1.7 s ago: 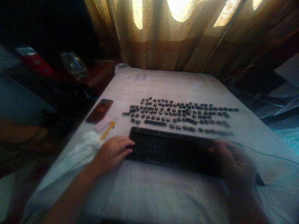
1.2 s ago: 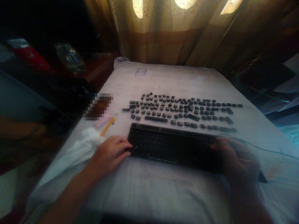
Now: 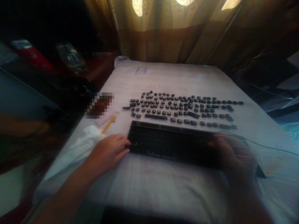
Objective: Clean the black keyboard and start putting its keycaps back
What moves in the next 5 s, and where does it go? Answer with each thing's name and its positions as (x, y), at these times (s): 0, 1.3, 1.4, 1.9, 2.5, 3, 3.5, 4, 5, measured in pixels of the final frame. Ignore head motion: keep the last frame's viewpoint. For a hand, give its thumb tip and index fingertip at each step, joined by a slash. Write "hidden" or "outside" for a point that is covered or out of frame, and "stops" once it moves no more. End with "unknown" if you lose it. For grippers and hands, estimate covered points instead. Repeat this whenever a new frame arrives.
small black keycap: (129, 147) hidden hidden hidden hidden (136, 152) (136, 153) stops
wire keycap puller with black handle: hidden (136, 148) (133, 147) (141, 140) (157, 137) (142, 147) (140, 150) stops
left hand: (125, 148)/(129, 146) (127, 150)/(131, 148) (128, 150)/(131, 148) (125, 152)/(128, 145) (128, 156)/(130, 158) (131, 155)/(136, 150) (132, 156)/(135, 152) stops
right hand: (216, 140)/(212, 139) (136, 155)/(132, 147) (131, 152)/(129, 144) (137, 147)/(134, 145) (142, 143)/(144, 147) (139, 154)/(138, 151) (139, 156)/(137, 153) stops

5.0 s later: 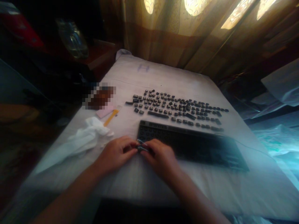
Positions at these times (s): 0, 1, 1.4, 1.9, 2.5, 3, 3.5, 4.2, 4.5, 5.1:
small black keycap: (139, 149) (135, 148) (138, 151) (144, 156) (146, 156) (145, 158) (145, 159) (141, 148) stops
left hand: (136, 150)/(139, 149) (132, 150)/(129, 140) (137, 154)/(131, 141) (142, 158)/(139, 150) (140, 159)/(141, 156) (140, 163)/(142, 156) (140, 161)/(141, 158) (131, 148)/(130, 147) (132, 150)/(137, 145) (137, 149)/(139, 150)
right hand: (144, 152)/(141, 149) (156, 170)/(151, 167) (159, 163)/(154, 155) (150, 158)/(148, 155) (151, 159)/(148, 160) (152, 160)/(146, 162) (150, 160)/(146, 161) (145, 150)/(143, 147) (143, 150)/(141, 148) (142, 149)/(139, 150)

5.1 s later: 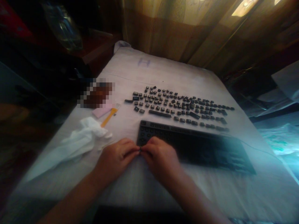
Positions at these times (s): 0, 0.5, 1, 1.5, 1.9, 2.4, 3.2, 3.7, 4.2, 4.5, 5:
small black keycap: (137, 109) (137, 109) (137, 109) (137, 109) (137, 109) (137, 109) (135, 105) (147, 129) (145, 142) (144, 149) (142, 148)
left hand: (137, 152)/(140, 153) (137, 151)/(139, 151) (134, 150)/(135, 146) (133, 144)/(136, 143) (132, 143)/(135, 143) (130, 114)/(135, 110) (133, 109)/(136, 106) (147, 131)/(145, 125) (143, 149)/(148, 146) (140, 151)/(145, 146) (138, 149)/(143, 147)
right hand: (143, 151)/(140, 153) (159, 149)/(153, 148) (219, 145)/(214, 141) (240, 151)/(233, 143) (241, 151)/(235, 145) (237, 149)/(230, 144) (236, 150)/(230, 146) (235, 150)/(229, 146) (236, 150)/(229, 146) (237, 150)/(229, 146) (243, 150)/(239, 147)

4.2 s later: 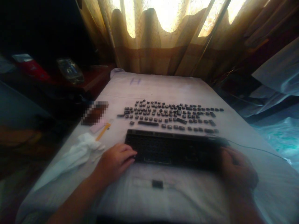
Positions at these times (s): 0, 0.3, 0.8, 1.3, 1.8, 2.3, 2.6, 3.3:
small black keycap: (131, 150) (131, 157) stops
left hand: (131, 158)/(136, 154) (129, 159)/(134, 155) (128, 158)/(132, 155) (128, 159)/(132, 156) (127, 157)/(131, 153) (128, 157)/(131, 155) stops
right hand: (225, 152)/(221, 149) (225, 151)/(221, 149) (226, 150)/(225, 147) (136, 159)/(134, 156) stops

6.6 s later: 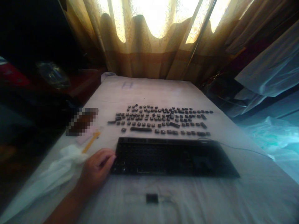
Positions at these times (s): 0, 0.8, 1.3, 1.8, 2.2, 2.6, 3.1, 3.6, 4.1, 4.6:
small black keycap: (124, 129) (124, 129) (124, 130) hidden hidden hidden hidden hidden (131, 171) (132, 170)
left hand: (113, 156)/(115, 158) (120, 131)/(124, 127) (121, 132)/(126, 129) (146, 160)/(149, 161) (129, 153)/(131, 152) (127, 162)/(128, 159) (118, 157)/(119, 156) (118, 158)/(120, 157) (125, 169)/(130, 169) (124, 174)/(130, 171)

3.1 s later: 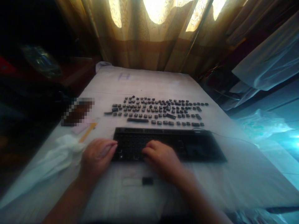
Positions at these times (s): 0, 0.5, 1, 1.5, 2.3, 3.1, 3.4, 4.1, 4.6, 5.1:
left hand: (115, 146)/(116, 145) (115, 146)/(117, 146) (122, 156)/(127, 156) (121, 161)/(127, 158) (121, 162)/(127, 159) (121, 164)/(127, 160) (122, 162)/(127, 160) (121, 161)/(126, 160) (123, 123)/(125, 123) (129, 120)/(129, 120)
right hand: (146, 156)/(143, 156) (132, 160)/(131, 158) (132, 159)/(132, 160) (132, 159)/(129, 156) (133, 157)/(129, 156) (133, 157)/(130, 157) (135, 155)/(131, 156) (141, 154)/(134, 154) (180, 139)/(176, 137) (177, 140)/(171, 138)

